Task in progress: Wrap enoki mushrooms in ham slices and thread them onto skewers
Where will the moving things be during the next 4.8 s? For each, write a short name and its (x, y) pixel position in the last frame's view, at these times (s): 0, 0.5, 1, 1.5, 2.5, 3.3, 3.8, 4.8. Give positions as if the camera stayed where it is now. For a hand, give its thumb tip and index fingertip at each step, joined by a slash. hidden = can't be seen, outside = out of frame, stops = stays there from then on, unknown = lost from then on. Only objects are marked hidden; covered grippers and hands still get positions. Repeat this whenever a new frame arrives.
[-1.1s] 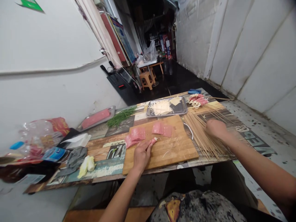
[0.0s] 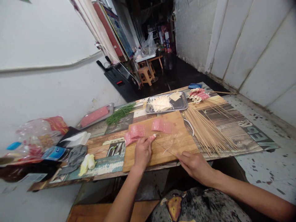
ham and enoki roll: (152, 138) (151, 138) (152, 138) (152, 138) (156, 132) (178, 118) (177, 120) hidden
bamboo skewer: (171, 153) (168, 151) (167, 149) (163, 147) (168, 135) (188, 121) (188, 120) hidden
left hand: (151, 140)/(155, 137) (151, 140)/(155, 137) (152, 140)/(155, 137) (152, 140)/(156, 138) (158, 134)/(161, 128) (180, 122)/(181, 118) (160, 128)/(161, 126) (171, 128)/(170, 127)
right hand: (181, 160)/(176, 158) (179, 159)/(175, 158) (177, 157)/(172, 154) (171, 153)/(169, 154) (173, 140)/(168, 137) (190, 123)/(190, 125) (189, 122)/(190, 123) (175, 127)/(177, 130)

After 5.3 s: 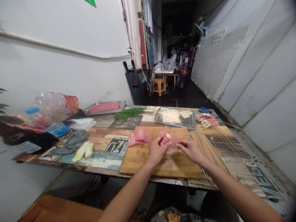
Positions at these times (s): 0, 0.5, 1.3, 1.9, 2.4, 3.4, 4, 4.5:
pink ham slice: (172, 141) (170, 142) (158, 141) (161, 157) stops
small bunch of enoki mushrooms: (168, 136) (167, 137) (159, 138) (154, 148) (155, 143) (173, 128) (177, 130) (177, 131)
left hand: (171, 142)/(167, 134) (171, 143)/(168, 140) (156, 144)/(161, 144) (161, 169)/(164, 163) (155, 156)/(155, 151) (175, 128)/(169, 134) (180, 130)/(176, 132) (180, 131)/(176, 135)
right hand: (176, 144)/(175, 147) (174, 145)/(174, 150) (219, 146)/(216, 147) (162, 150)/(161, 152) (160, 140)/(161, 143) (176, 129)/(175, 131) (178, 131)/(180, 135) (179, 131)/(181, 133)

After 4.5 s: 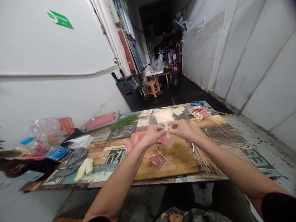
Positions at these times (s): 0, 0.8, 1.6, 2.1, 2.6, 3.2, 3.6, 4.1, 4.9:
small bunch of enoki mushrooms: (167, 130) (159, 111) (174, 134) (168, 136) (162, 138) (150, 147) (142, 148) (154, 141) (158, 139)
thin pale enoki strip: (170, 138) (201, 118) (179, 124) (163, 126) stops
left hand: (169, 130)/(167, 135) (165, 112)/(164, 111) (178, 135)/(178, 138) (166, 142)/(166, 145) (164, 139)/(167, 138) (150, 148)/(150, 147) (142, 149)/(141, 151) (155, 141)/(154, 143) (160, 139)/(157, 143)
right hand: (169, 130)/(172, 132) (201, 115)/(205, 121) (178, 128)/(177, 130) (165, 139)/(166, 144) (162, 141)/(165, 143) (159, 152)/(162, 155) (162, 145)/(164, 149) (164, 146)/(167, 149) (173, 133)/(172, 133)

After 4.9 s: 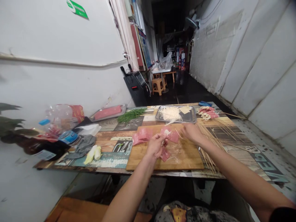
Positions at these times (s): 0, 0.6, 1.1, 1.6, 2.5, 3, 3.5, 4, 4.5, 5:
pink ham slice: (165, 155) (163, 154) stops
small bunch of enoki mushrooms: (166, 133) (163, 149) (164, 154) (164, 154) (163, 153) hidden hidden hidden hidden hidden
left hand: (169, 133)/(164, 137) (163, 148)/(164, 149) (164, 160)/(166, 158) (167, 160)/(167, 157) (162, 154)/(163, 153) (162, 156)/(165, 153) (163, 155)/(165, 156) (162, 155)/(164, 157) (163, 155)/(165, 156) (161, 155)/(164, 153)
right hand: (181, 129)/(179, 130) (164, 148)/(166, 151) unknown

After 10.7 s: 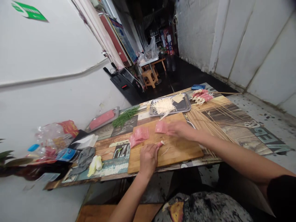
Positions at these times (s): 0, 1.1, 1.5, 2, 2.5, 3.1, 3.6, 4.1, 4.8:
pink ham slice: (159, 144) (159, 145) (159, 145) (159, 145) (159, 144) (159, 144) (159, 144) (159, 144) (176, 127)
bamboo skewer: hidden (175, 157) (173, 155) (173, 155) (173, 155) (172, 155) (171, 154) (163, 147) (184, 130)
left hand: (158, 148)/(160, 145) (158, 148)/(160, 144) (159, 149)/(162, 144) (159, 148)/(162, 143) (159, 147)/(161, 142) (159, 147)/(161, 142) (158, 147)/(161, 142) (159, 147)/(161, 143) (177, 126)/(176, 129)

